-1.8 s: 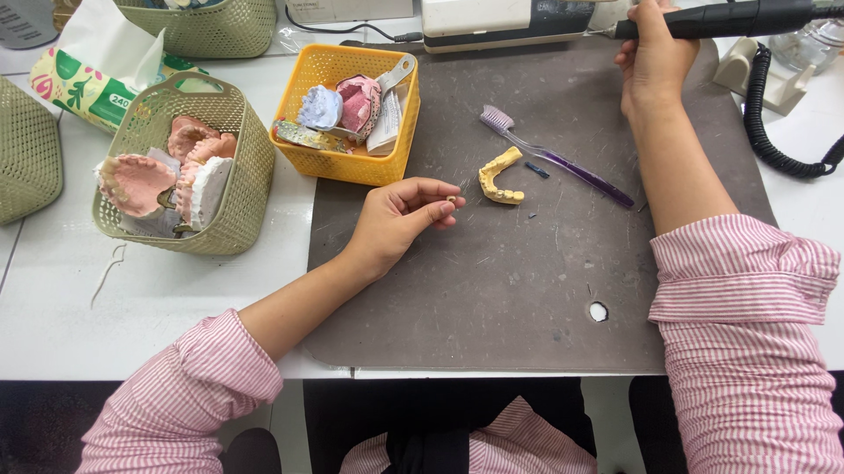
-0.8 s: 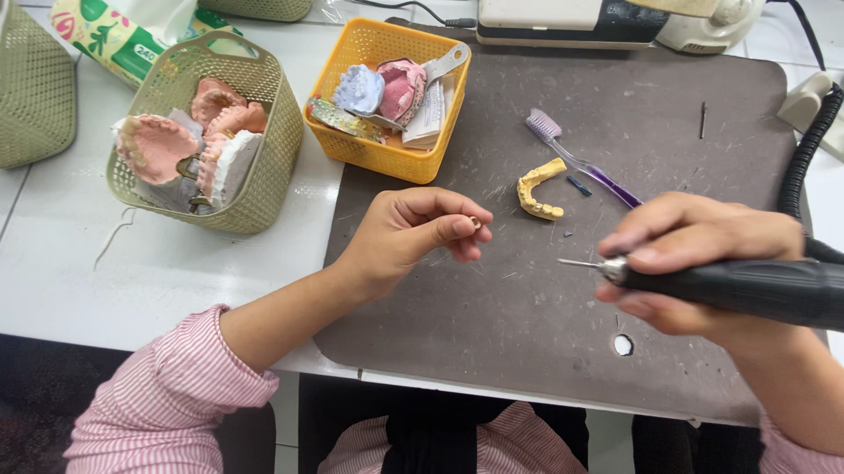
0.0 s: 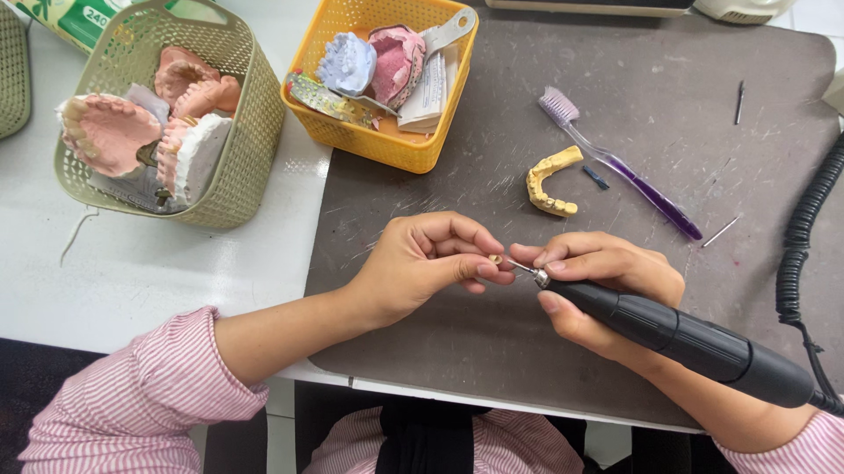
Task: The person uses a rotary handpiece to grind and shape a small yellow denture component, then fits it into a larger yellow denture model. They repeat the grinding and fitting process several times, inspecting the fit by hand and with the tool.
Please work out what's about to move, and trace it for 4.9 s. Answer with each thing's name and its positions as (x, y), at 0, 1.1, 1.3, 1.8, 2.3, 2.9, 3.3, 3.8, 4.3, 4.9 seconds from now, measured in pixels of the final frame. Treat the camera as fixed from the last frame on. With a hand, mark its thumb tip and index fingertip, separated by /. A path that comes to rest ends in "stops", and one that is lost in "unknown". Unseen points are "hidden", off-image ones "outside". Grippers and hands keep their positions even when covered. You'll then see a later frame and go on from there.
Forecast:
black rotary handpiece: (670, 334) (662, 341) (660, 340) (655, 347) (655, 353) (658, 352) (655, 353) (664, 350) (690, 322) (701, 311)
left hand: (482, 263)/(494, 253) (483, 267)/(492, 259) (483, 266)/(491, 257) (482, 268)/(489, 261) (482, 271)/(489, 262) (485, 270)/(491, 261) (485, 272)/(493, 265) (484, 272)/(492, 265) (479, 257)/(497, 245) (463, 245)/(466, 239)
right hand: (545, 294)/(555, 271) (529, 290)/(543, 272) (527, 289)/(543, 271) (524, 293)/(541, 274) (524, 297)/(540, 275) (529, 298)/(544, 280) (527, 297)/(541, 278) (528, 299)/(541, 277) (562, 288)/(569, 267) (579, 272)/(588, 251)

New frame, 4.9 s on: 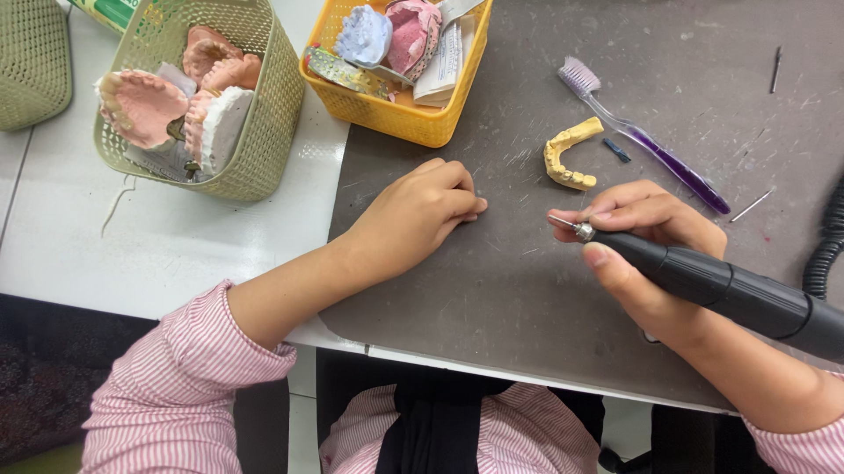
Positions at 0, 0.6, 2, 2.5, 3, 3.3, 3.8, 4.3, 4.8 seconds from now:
black rotary handpiece: (719, 286) (721, 295) (689, 306) (684, 317) (681, 320) stops
left hand: (472, 217)/(475, 210) (460, 214)/(479, 202) (497, 229)/(518, 221) (497, 237)/(518, 228) stops
right hand: (590, 244)/(600, 222) (587, 243)/(595, 226) (548, 262)/(564, 242) (544, 263)/(559, 245) (540, 260)/(556, 243) (538, 259)/(553, 243) (540, 261)/(557, 244) stops

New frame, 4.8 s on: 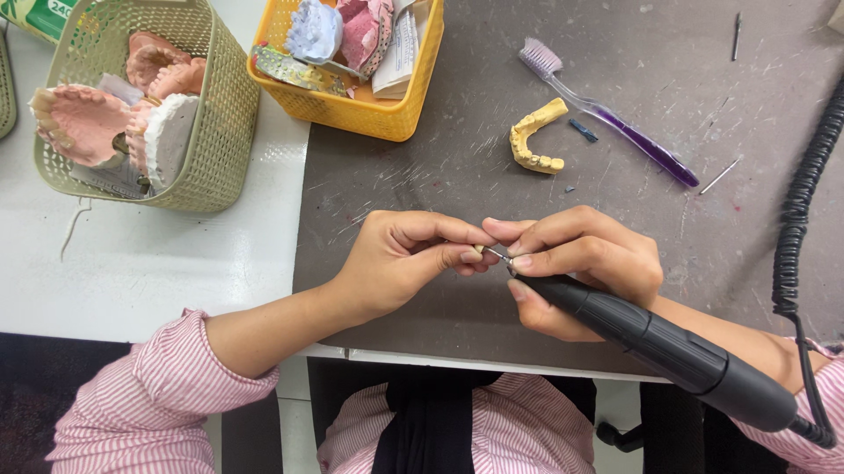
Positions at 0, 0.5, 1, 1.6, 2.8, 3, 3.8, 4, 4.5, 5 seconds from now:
black rotary handpiece: (648, 336) (689, 302) (672, 307) (658, 318) (656, 306) (659, 306) (665, 310) (667, 313) (664, 320) (725, 262)
small yellow tooth crown: (479, 248) (471, 219) (487, 238) (479, 240) (477, 241) (479, 241) (480, 245) (482, 247) (481, 246) hidden
left hand: (466, 251)/(485, 240) (460, 231)/(482, 212) (468, 244)/(487, 226) (465, 244)/(482, 231) (464, 242)/(483, 230) (465, 243)/(483, 230) (466, 244)/(484, 233) (465, 246)/(486, 236) (464, 244)/(482, 237) (430, 230)/(446, 209)
right hand: (512, 274)/(528, 260) (540, 256)/(554, 238) (525, 263)/(541, 248) (513, 268)/(528, 250) (517, 264)/(527, 244) (516, 265)/(526, 245) (517, 268)/(527, 250) (518, 271)/(527, 253) (516, 272)/(529, 252) (597, 213)/(617, 195)

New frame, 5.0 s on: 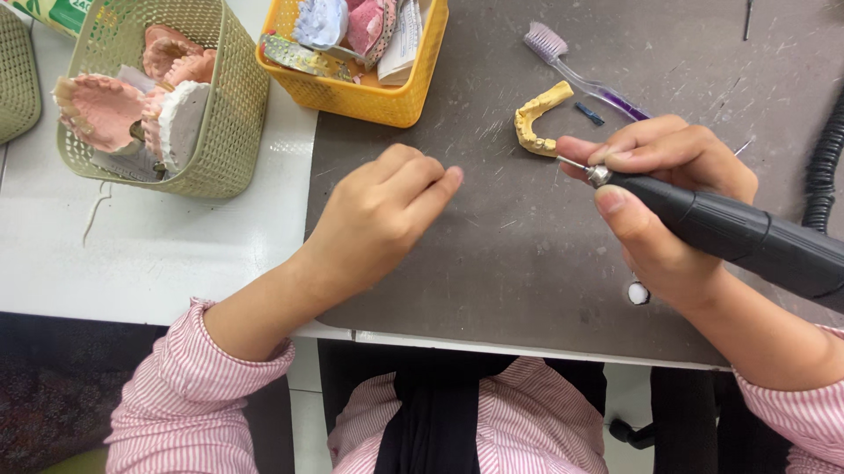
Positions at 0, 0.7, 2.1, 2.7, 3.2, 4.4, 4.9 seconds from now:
black rotary handpiece: (732, 229) (717, 256) (665, 297) (650, 294) (653, 297) (663, 295) (662, 293)
left hand: (435, 212)/(451, 190) (454, 220)/(470, 204) (465, 224)/(474, 219) stops
right hand: (601, 186)/(621, 166) (582, 205)/(598, 187) (519, 246)/(526, 231) (512, 241)/(519, 224) (513, 248)/(524, 229) stops

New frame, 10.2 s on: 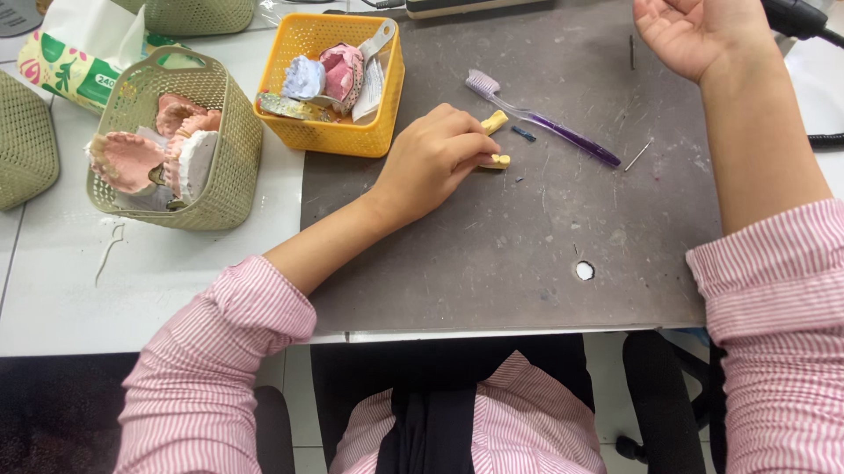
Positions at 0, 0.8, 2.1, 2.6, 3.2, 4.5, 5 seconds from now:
yellow dental arch model: (488, 138) (488, 138) (488, 138) (487, 133) (476, 131) (471, 226) (476, 229)
left hand: (484, 162)/(486, 153) (490, 163)/(481, 156) (482, 153)/(482, 143) (482, 156)/(484, 129) (488, 165)/(482, 100) (452, 201)/(527, 182) (463, 204)/(544, 201)
right hand: outside (578, 83)/(564, 79) (517, 155)/(518, 124) (511, 154)/(508, 142) (511, 157)/(504, 138) (515, 300)/(522, 279) (518, 312)/(522, 276)

